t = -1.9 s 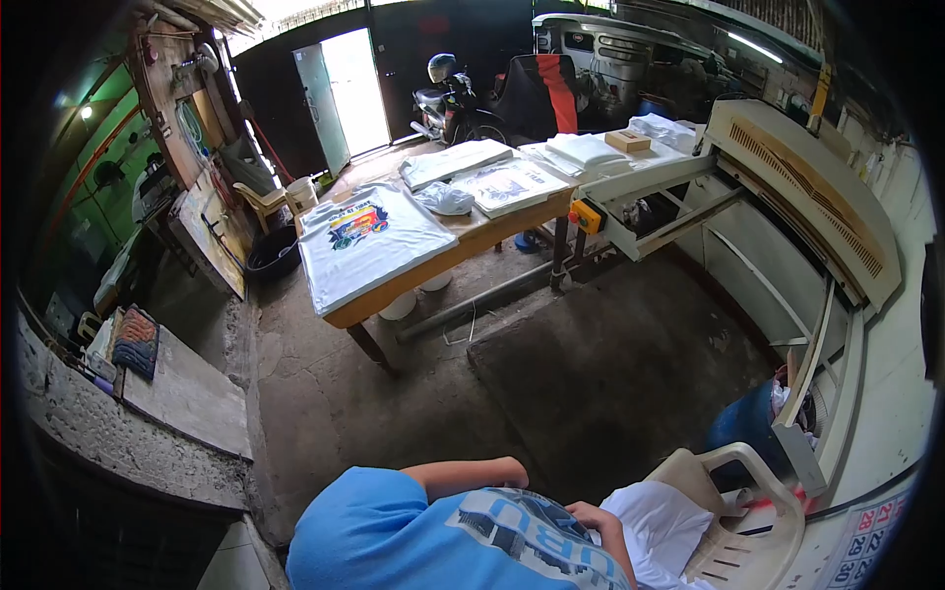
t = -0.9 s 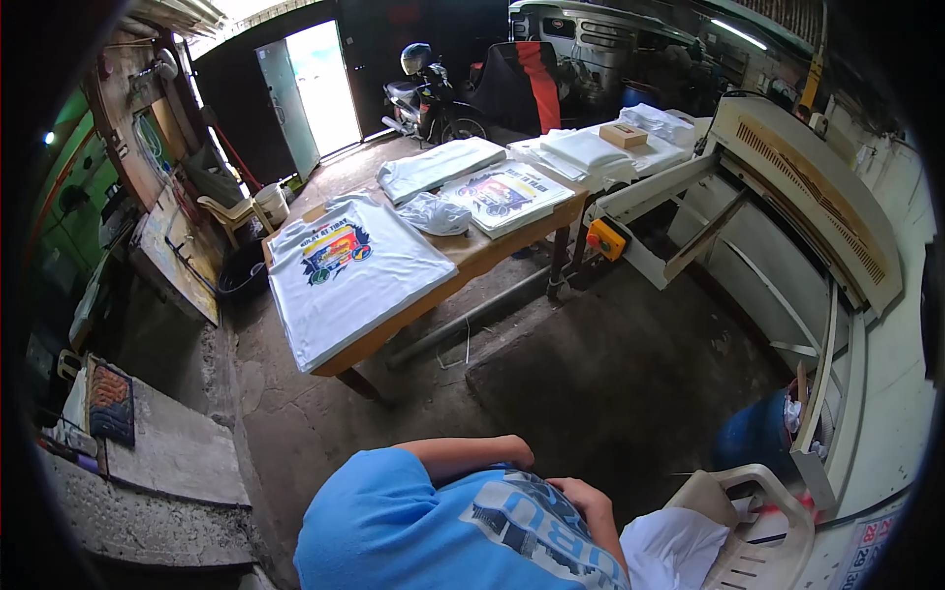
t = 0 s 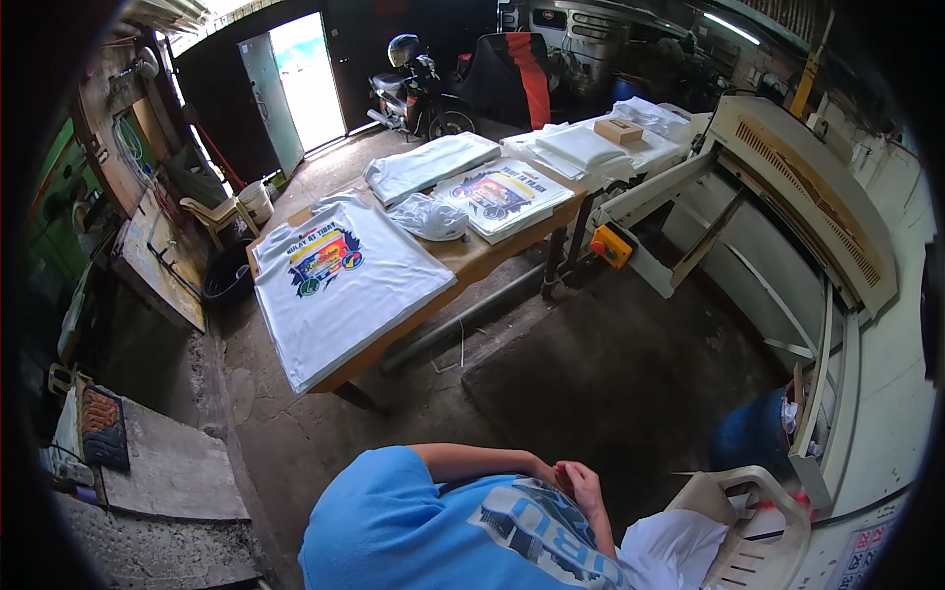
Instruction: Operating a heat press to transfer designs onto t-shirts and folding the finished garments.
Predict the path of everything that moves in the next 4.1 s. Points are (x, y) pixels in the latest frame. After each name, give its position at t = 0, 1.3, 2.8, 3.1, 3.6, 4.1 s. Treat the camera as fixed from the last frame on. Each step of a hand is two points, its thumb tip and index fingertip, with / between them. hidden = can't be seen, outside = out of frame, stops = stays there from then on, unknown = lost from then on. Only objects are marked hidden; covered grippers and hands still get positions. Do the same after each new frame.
right hand: (569, 466)/(558, 467) (563, 443)/(556, 461) (542, 454)/(533, 471) (566, 454)/(557, 469) (596, 455)/(585, 469) (579, 455)/(569, 469)

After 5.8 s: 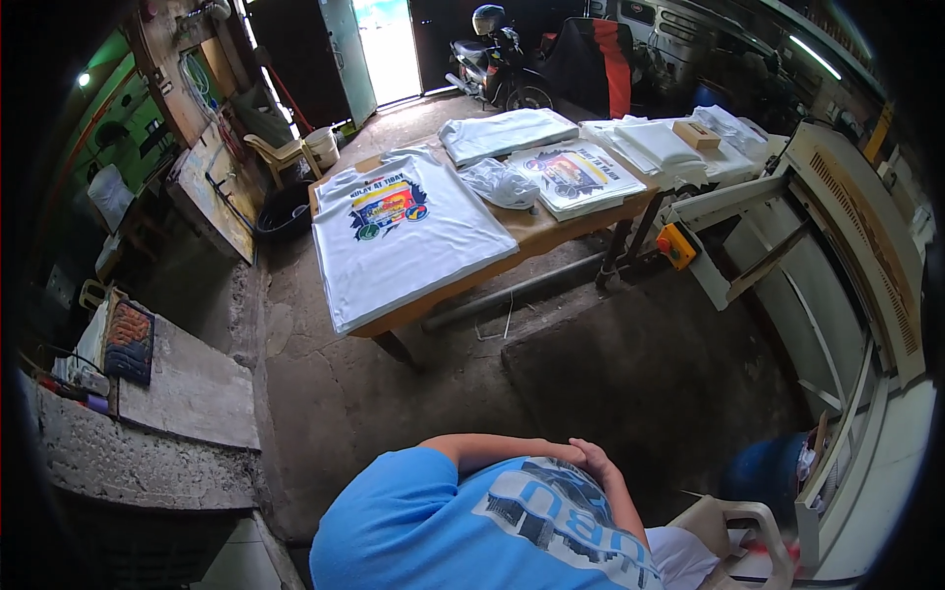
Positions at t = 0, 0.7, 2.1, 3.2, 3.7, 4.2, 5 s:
left hand: (577, 481)/(586, 482) (614, 482)/(621, 482) (569, 475)/(578, 476) unknown
right hand: (573, 438)/(563, 452) (609, 447)/(601, 454) (566, 437)/(556, 446) (585, 445)/(579, 446) (615, 454)/(609, 452) (609, 451)/(605, 448) (602, 472)/(593, 474)

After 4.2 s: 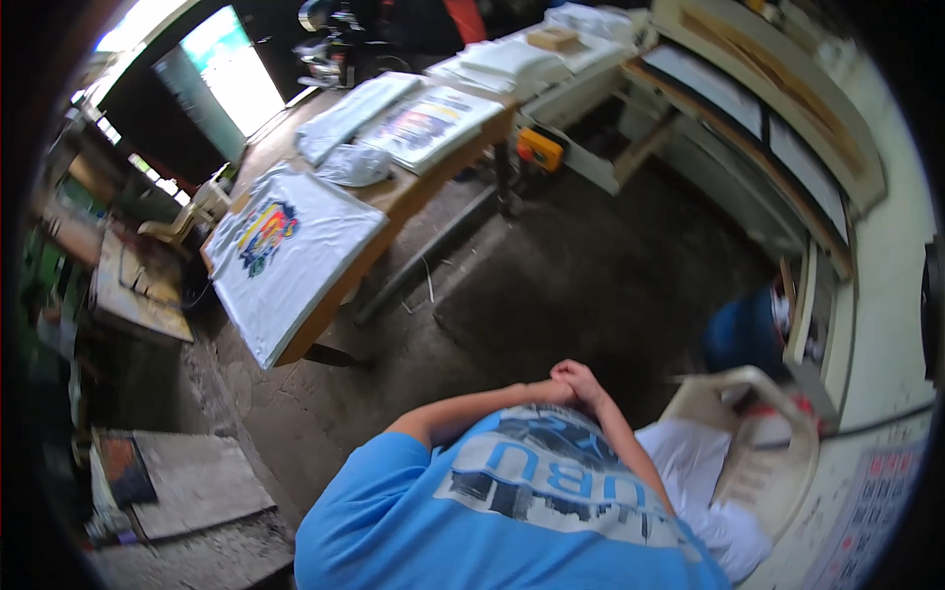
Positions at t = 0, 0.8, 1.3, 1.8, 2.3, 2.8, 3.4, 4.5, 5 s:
white printed shirt panel: (706, 88) (706, 88) (706, 88) (706, 88) (706, 88) (732, 91) (660, 103) (647, 129) (647, 129)
white printed shirt panel: (809, 174) (809, 174) (809, 174) (809, 174) (809, 174) (809, 174) (815, 171) (752, 231) (752, 231)
white transfer paper sheet: hidden (700, 104) (700, 104) (700, 104) (700, 104) (700, 104) (658, 105) (611, 119) (573, 124)
white transfer paper sheet: hidden (816, 208) (816, 208) (816, 208) (816, 208) (816, 208) (818, 208) (755, 217) (660, 136)
left hand: (571, 410)/(583, 410) (564, 435)/(572, 438) (576, 428)/(586, 426) (548, 402)/(560, 406) (576, 130)/(578, 129) (582, 98)/(579, 97) (491, 129)/(488, 130) (538, 130)/(531, 124) (519, 167)/(522, 164)
right hand: (556, 376)/(552, 374) (555, 398)/(549, 403) (563, 398)/(554, 400) (552, 372)/(543, 376) (717, 279)/(711, 278) (791, 270)/(792, 273) (775, 244)/(775, 247) (726, 241)/(726, 234) (629, 173)/(627, 173)

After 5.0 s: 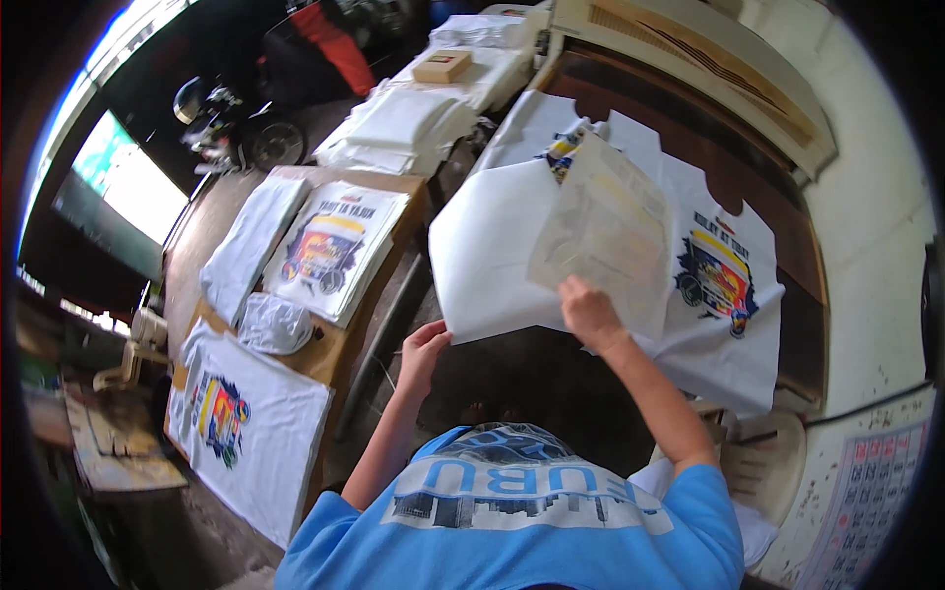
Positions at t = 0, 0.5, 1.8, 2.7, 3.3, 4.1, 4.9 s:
white transfer paper sheet: (495, 251) (505, 253) (340, 259) (411, 104) (400, 123) (400, 123) hidden
white transfer paper sheet: (605, 236) (524, 267) (328, 250) (407, 98) (398, 119) stops
left hand: (448, 333)/(449, 321) (457, 335)/(457, 343) (288, 280)/(293, 276) (304, 334)/(280, 358) (304, 339)/(281, 364) (308, 345)/(298, 339) (590, 349)/(588, 343)
right hand: (575, 300)/(574, 299) (529, 359)/(525, 359) (360, 198)/(358, 205) (406, 126)/(404, 129) (369, 163)/(365, 166) (403, 343)/(396, 345) (699, 404)/(695, 402)

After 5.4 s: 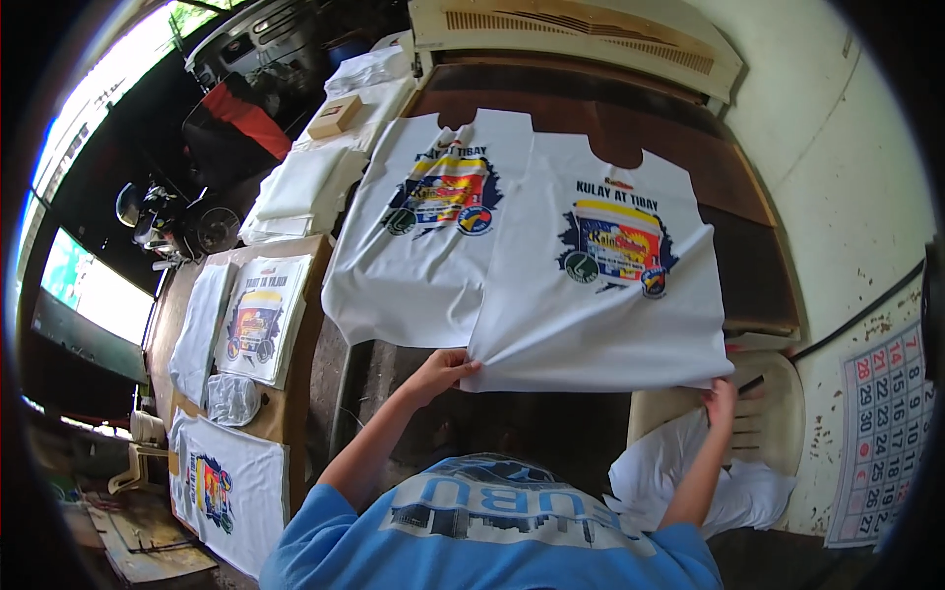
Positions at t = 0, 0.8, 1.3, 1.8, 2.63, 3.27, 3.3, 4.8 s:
white printed shirt panel: (608, 263) (458, 146) (441, 229) (439, 231) (261, 484) outside outside (130, 485)
left hand: (478, 359)/(481, 362) (296, 223)/(302, 222) (341, 318)/(348, 316) (327, 327)/(328, 325) outside outside outside unknown
right hand: (717, 375)/(717, 370) (646, 231)/(637, 235) (588, 319)/(586, 325) (601, 309)/(608, 311) (337, 303)/(335, 281) (251, 466)/(253, 437) (250, 475)/(251, 448) (107, 370)/(105, 365)

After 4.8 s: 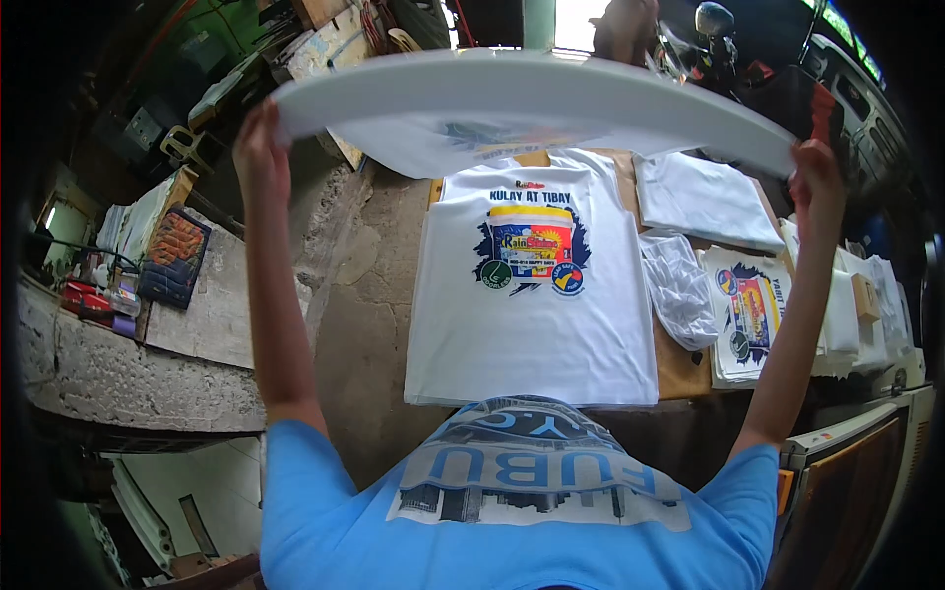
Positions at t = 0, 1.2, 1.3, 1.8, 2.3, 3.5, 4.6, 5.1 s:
white printed shirt panel: (524, 115) (524, 271) (523, 269) (525, 273) (533, 287) stops
left hand: (263, 113)/(270, 108) (414, 381)/(410, 385) (413, 382)/(408, 386) (418, 387)/(410, 389) (449, 449)/(444, 440) outside outside outside
right hand: (790, 151)/(793, 146) (654, 382)/(658, 380) (651, 384)/(655, 380) (638, 447)/(642, 440) (552, 517)/(552, 510) outside outside outside

